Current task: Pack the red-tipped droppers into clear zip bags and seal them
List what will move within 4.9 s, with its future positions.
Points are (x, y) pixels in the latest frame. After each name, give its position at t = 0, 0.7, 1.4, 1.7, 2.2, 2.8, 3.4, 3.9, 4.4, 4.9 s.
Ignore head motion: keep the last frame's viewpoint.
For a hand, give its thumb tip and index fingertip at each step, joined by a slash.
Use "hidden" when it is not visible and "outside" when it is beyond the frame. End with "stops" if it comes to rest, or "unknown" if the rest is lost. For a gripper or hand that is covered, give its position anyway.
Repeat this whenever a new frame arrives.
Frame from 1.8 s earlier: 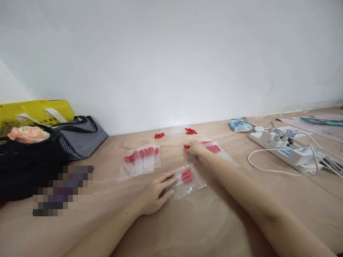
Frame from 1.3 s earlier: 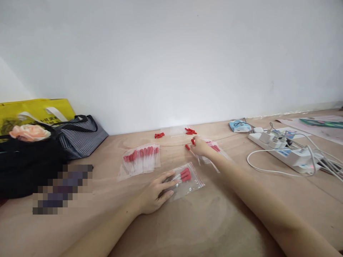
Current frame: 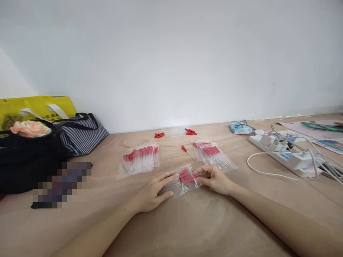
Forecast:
red-tipped dropper: (188, 153) (186, 149) (209, 160) (206, 164) (191, 174) (188, 181) hidden hidden hidden hidden
left hand: (171, 192)/(179, 175) (169, 196)/(178, 192) (170, 191)/(180, 182) (170, 191)/(179, 183) (171, 191)/(179, 179) stops
right hand: (194, 180)/(194, 177) (186, 149)/(186, 146) (216, 151)/(218, 150) (210, 156)/(213, 154) (199, 168)/(203, 167) (193, 184)/(192, 178) (197, 170)/(199, 172) (195, 174)/(199, 174) (195, 169)/(200, 172) (194, 178)/(196, 174)

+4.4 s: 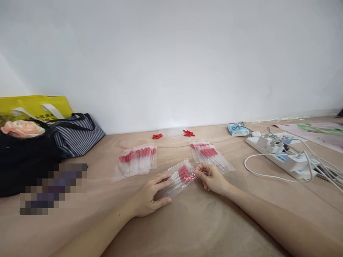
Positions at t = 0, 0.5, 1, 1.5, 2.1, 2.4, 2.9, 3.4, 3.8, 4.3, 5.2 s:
clear zip bag of droppers: (177, 178) (177, 179) (178, 181) (185, 177) (178, 166) (181, 161) stops
left hand: (169, 200)/(175, 182) (169, 201)/(175, 183) (167, 199)/(176, 185) (169, 171)/(180, 175) (176, 181)/(176, 180) (171, 174)/(172, 177) (172, 175)/(173, 179) (170, 176)/(174, 174) (173, 173)/(174, 175) (171, 172)/(172, 173) (174, 172)/(176, 173)
right hand: (193, 172)/(197, 174) (191, 180)/(193, 176) (192, 180)/(193, 172) (205, 180)/(200, 178) (186, 174)/(187, 173) (187, 170)/(189, 168) (188, 176)/(189, 169) (195, 173)/(195, 175) (195, 172)/(196, 174) (195, 171)/(197, 174) (192, 170)/(193, 172)

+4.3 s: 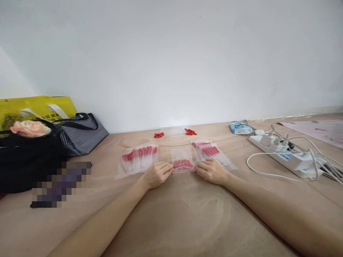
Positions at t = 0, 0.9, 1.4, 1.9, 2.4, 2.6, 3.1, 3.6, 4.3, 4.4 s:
clear zip bag of droppers: (182, 160) (181, 160) (178, 160) (178, 160) (179, 159) (178, 160) (179, 150) stops
clear zip bag of droppers: (217, 156) (217, 156) (217, 156) (217, 156) (217, 156) (217, 156) (218, 158) (208, 152) (181, 164) (182, 165)
left hand: (172, 170)/(174, 172) (175, 170)/(177, 171) (175, 170)/(176, 172) (174, 170)/(175, 172) (172, 170)/(171, 173) (177, 177)/(176, 168) (184, 168)/(185, 155) (178, 159)/(178, 152) (175, 175)/(179, 173) (176, 176)/(179, 176)
right hand: (196, 170)/(199, 172) (194, 168)/(195, 170) (180, 170)/(181, 170) (180, 170)/(183, 173) (191, 167)/(195, 170) (191, 166)/(198, 165) (211, 144)/(215, 149) (211, 136)/(216, 141) (191, 173)/(193, 173) (192, 174)/(194, 176)

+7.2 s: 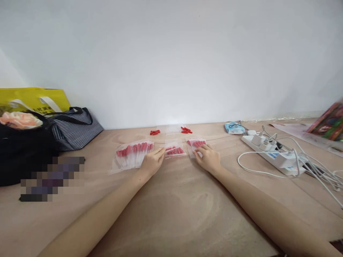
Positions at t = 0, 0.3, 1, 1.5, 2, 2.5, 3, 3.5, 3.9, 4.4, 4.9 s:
clear zip bag of droppers: (202, 147) (204, 149) (205, 148) (202, 141) (183, 154) (177, 167) (176, 168) (175, 169) (176, 166) stops
left hand: (164, 154)/(168, 150) (167, 152)/(170, 148) (167, 157)/(170, 147) (169, 156)/(171, 148) (168, 156)/(169, 156) (170, 185)/(169, 175) (172, 187)/(173, 175) (173, 186)/(177, 175) (169, 179)/(175, 175) (166, 176)/(171, 176) (167, 174)/(168, 176)
right hand: (195, 153)/(195, 153) (207, 144)/(208, 145) (205, 132)/(208, 138) (211, 130)/(211, 136) (197, 157)/(198, 160) (187, 179)/(187, 171) (190, 173)/(188, 174) (188, 178)/(187, 178) (188, 173)/(187, 173) (194, 172)/(190, 173) (191, 174)/(190, 175)

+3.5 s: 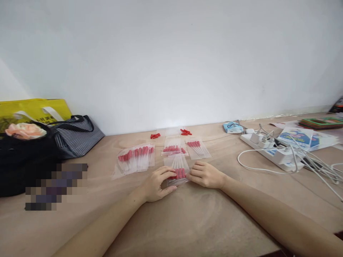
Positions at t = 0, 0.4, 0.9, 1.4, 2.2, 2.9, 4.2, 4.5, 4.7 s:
clear zip bag of droppers: (177, 170) (178, 167) (178, 165) (177, 165) (177, 163) (178, 162) (189, 146) (185, 146) (185, 147)
left hand: (175, 188)/(179, 177) (171, 181)/(177, 176) (168, 178)/(173, 178) (169, 176)/(170, 178) (176, 175)/(179, 175) (174, 172)/(174, 173) (171, 176)/(174, 168) stops
right hand: (190, 179)/(189, 179) (190, 173)/(188, 174) (195, 172)/(192, 174) (193, 175)/(192, 176) (182, 173)/(183, 177) (186, 172)/(183, 174) (194, 150)/(193, 148) (194, 149)/(191, 145) (200, 139)/(202, 141)

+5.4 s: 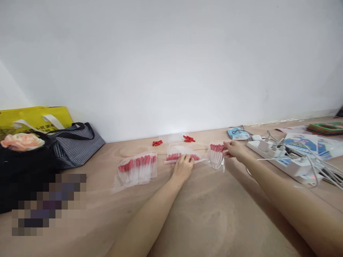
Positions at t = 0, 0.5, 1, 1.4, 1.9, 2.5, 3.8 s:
clear zip bag of droppers: (217, 155) (221, 148) (181, 186) (181, 192) (183, 188) (183, 184) (184, 190)
left hand: (189, 163)/(194, 160) (182, 162)/(189, 156) (170, 192)/(174, 186) (174, 196)/(177, 198) (174, 195)/(176, 197) (185, 192)/(188, 194) (173, 196)/(173, 199)
right hand: (222, 142)/(223, 148) (228, 148)/(228, 150) (193, 185)/(195, 186) (193, 192)/(195, 189) (196, 191)/(197, 193) (193, 191)/(194, 193) (197, 190)/(198, 194)

